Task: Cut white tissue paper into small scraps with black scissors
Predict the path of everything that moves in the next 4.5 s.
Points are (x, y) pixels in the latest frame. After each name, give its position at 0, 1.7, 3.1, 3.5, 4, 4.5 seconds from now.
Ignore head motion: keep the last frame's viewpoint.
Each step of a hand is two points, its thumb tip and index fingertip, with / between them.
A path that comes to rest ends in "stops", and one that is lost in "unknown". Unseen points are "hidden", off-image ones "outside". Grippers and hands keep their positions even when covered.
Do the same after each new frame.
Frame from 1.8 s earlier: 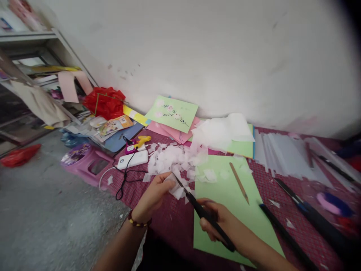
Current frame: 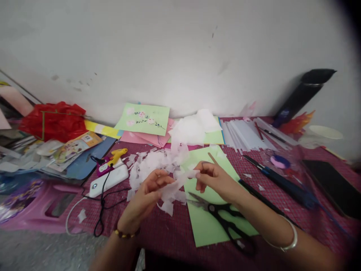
black scissors: (219, 214) (210, 200) (184, 186) (181, 181) (182, 175) (178, 177)
white tissue strip: (178, 182) (154, 177) (152, 169) (158, 171) (152, 169) (155, 164)
left hand: (164, 191)/(167, 175) (155, 182)/(159, 168) (152, 169)/(150, 175) (160, 173)/(159, 177) (153, 168)/(150, 168) (159, 165)/(157, 159)
right hand: (193, 174)/(195, 176) (224, 218)/(209, 199) (191, 192)/(179, 190) (186, 186)/(181, 193) (185, 178)/(179, 180) (180, 181)/(174, 182)

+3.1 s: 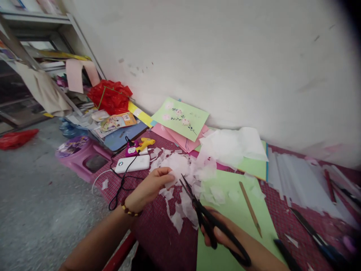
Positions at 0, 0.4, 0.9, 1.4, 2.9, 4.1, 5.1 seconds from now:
black scissors: (205, 215) (206, 209) (208, 202) (204, 203) (235, 239) (240, 242) (241, 259)
white tissue strip: (176, 177) (181, 182) (175, 176) (180, 172) hidden hidden hidden
white tissue strip: (177, 218) (177, 218) (177, 218) (177, 218) (172, 202) (199, 185) (194, 198)
left hand: (177, 178)/(172, 182) (183, 185)/(180, 188) (177, 176)/(172, 174) (184, 176)/(182, 167) (175, 200)/(170, 201) (200, 181)/(197, 179) (195, 190)/(195, 191)
right hand: (214, 229)/(197, 213) (211, 220)/(199, 219) (213, 210)/(199, 202) (206, 210)/(193, 202) (246, 248)/(223, 236) (246, 249)/(225, 244) outside/(236, 243)

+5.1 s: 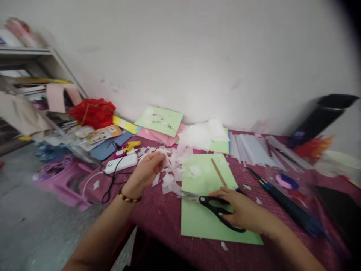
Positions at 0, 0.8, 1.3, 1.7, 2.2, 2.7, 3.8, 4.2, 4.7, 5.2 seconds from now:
black scissors: (210, 204) (209, 208) (209, 208) (205, 204) (217, 193) (186, 176) (185, 175) (184, 170) (185, 176) (181, 172)
white tissue strip: (165, 160) (189, 182) (195, 176) (182, 162) (166, 157) (168, 159) (166, 153) (168, 155) (163, 151) (165, 155)
left hand: (165, 155)/(168, 159) (192, 190)/(196, 172) (201, 179)/(196, 182) (185, 164)/(182, 166) (170, 153)/(166, 156) (172, 157)/(169, 161) (169, 156)/(165, 159) (170, 159)/(169, 161) (165, 155)/(164, 151) (168, 158)/(170, 153)
right hand: (225, 215)/(208, 197) (190, 183)/(193, 184) (207, 168)/(208, 172) (224, 219)/(209, 203) (214, 205)/(209, 185) (181, 180)/(180, 181) (184, 176)/(180, 184) (181, 169)/(180, 179) (182, 179)/(181, 186) (178, 175)/(179, 182)

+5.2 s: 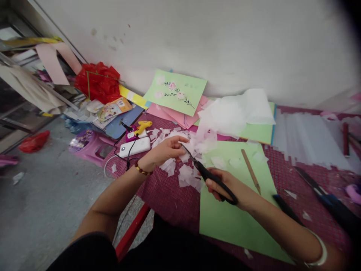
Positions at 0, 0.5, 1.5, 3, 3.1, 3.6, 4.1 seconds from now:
black scissors: (205, 173) (224, 175) (237, 189) (223, 197) (221, 190) (218, 183) (211, 178)
white tissue piece: (188, 177) (190, 174) (188, 172) (188, 154) stops
left hand: (188, 153)/(189, 144) (189, 170)/(190, 173) (192, 189)/(201, 190) (192, 154)/(187, 161) (194, 156)/(191, 161) (195, 154)/(193, 160) (191, 160)/(191, 159)
right hand: (203, 180)/(201, 181) (227, 179)/(216, 182) (238, 197)/(224, 194) (224, 209)/(207, 191) (221, 203)/(206, 186) (215, 191)/(204, 185) (211, 185)/(209, 188)

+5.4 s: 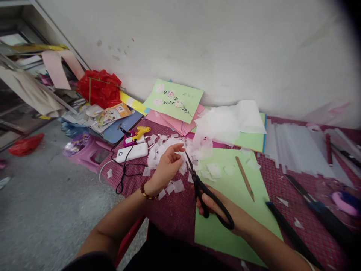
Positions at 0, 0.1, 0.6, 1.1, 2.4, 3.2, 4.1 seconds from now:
black scissors: (201, 188) (202, 187) (206, 188) (208, 186) (204, 189) (240, 202) (245, 203)
white tissue piece: (183, 157) (183, 156) (183, 160) (180, 161) (173, 152) hidden hidden
small translucent tissue sheet: (202, 145) (202, 145) (202, 145) (202, 145) (202, 145) (202, 145) (202, 125)
left hand: (183, 161)/(183, 146) (185, 162)/(184, 143) (182, 162)/(183, 145) (180, 163)/(178, 164) (174, 154)/(172, 153) (189, 154)/(195, 154) (202, 106)/(205, 108)
right hand: (201, 193)/(197, 200) (200, 193)/(199, 202) (201, 198)/(200, 191) (204, 193)/(201, 189) (214, 200)/(198, 195) (250, 213)/(227, 205) (254, 214)/(234, 209)

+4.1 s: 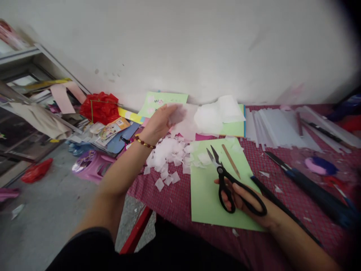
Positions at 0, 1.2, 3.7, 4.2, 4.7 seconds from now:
black scissors: (226, 178) (231, 178) hidden (222, 182) (226, 186)
small translucent tissue sheet: (185, 122) (196, 125) (197, 123) (198, 121) (202, 114)
left hand: (178, 106)/(181, 107) (191, 133)/(194, 130) (189, 118)/(189, 122) (201, 109)/(199, 109) (206, 92)/(205, 90)
right hand: (232, 184)/(219, 185) (240, 186)/(218, 184) unknown

